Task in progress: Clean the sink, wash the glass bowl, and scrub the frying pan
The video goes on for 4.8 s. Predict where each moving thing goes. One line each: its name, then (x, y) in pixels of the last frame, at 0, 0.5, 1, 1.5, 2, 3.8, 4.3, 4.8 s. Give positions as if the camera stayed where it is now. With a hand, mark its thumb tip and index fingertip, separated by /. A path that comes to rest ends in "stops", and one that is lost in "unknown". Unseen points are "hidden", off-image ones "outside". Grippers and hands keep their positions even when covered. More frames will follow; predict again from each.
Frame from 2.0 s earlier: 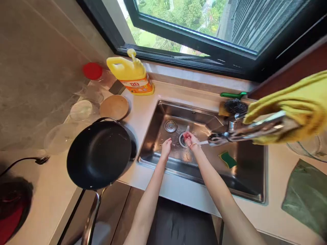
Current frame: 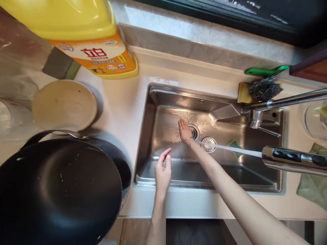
metal sink strainer basket: (192, 132) (192, 132) (190, 133) (186, 152) (181, 184) outside hidden (197, 193)
left hand: (169, 155)/(171, 149) (181, 154)/(182, 148) (188, 157)/(189, 152) (181, 171)/(183, 163) (166, 236)/(165, 214) outside outside outside
right hand: (181, 128)/(179, 121) (190, 138)/(189, 136) (183, 140)/(185, 140) (189, 159)/(187, 159) (191, 183)/(190, 175) outside outside (202, 189)/(202, 186)

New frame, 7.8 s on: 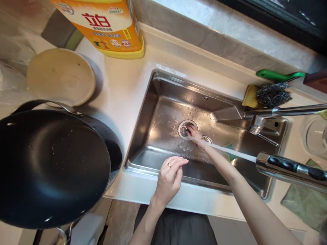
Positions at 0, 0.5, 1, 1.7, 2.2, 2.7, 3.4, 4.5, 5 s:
round slotted metal drain cover: (206, 142) (206, 142) (206, 142) (215, 126) (211, 126) stops
yellow and green sponge: (230, 152) (230, 152) (230, 152) (230, 152) (230, 152) (227, 150) (204, 138) outside (174, 150)
left hand: (179, 167)/(188, 163) (182, 169)/(191, 165) (178, 171)/(189, 166) (181, 171)/(191, 168) (178, 171)/(188, 166) (181, 161)/(189, 158) (193, 151)/(197, 144) unknown
right hand: (188, 132)/(187, 127) (196, 141)/(197, 132) unknown

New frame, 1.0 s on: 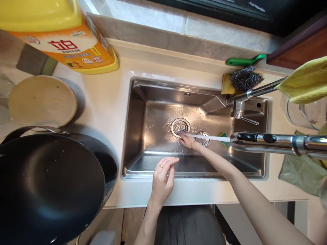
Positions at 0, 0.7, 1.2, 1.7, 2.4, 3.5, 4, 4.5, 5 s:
round slotted metal drain cover: (203, 139) (203, 118) stops
yellow and green sponge: (224, 140) (224, 140) (224, 140) (222, 139) (196, 132) (66, 6) (162, 147) (236, 131) (179, 144)
left hand: (171, 167)/(180, 160) (174, 166)/(182, 161) (171, 167)/(179, 160) (172, 157)/(179, 153) (183, 146)/(186, 139) unknown

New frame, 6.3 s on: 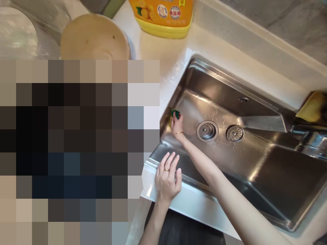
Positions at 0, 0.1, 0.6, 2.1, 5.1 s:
yellow and green sponge: (175, 115) (170, 125) (199, 111) (167, 139) (213, 159)
left hand: (178, 169)/(179, 157) (178, 169)/(179, 157) (177, 169)/(181, 158) (183, 173)/(181, 158) (178, 172)/(174, 170)
right hand: (175, 117)/(174, 111) (167, 130)/(165, 124) (192, 122)/(188, 120) (170, 142)/(166, 139) (218, 163)/(212, 159)

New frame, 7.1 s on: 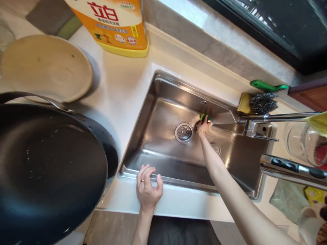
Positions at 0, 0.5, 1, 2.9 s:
yellow and green sponge: (205, 118) (164, 91) (171, 91) hidden
right hand: (202, 120)/(207, 115) (168, 98)/(161, 92) (174, 97)/(169, 89) (242, 150)/(237, 144)

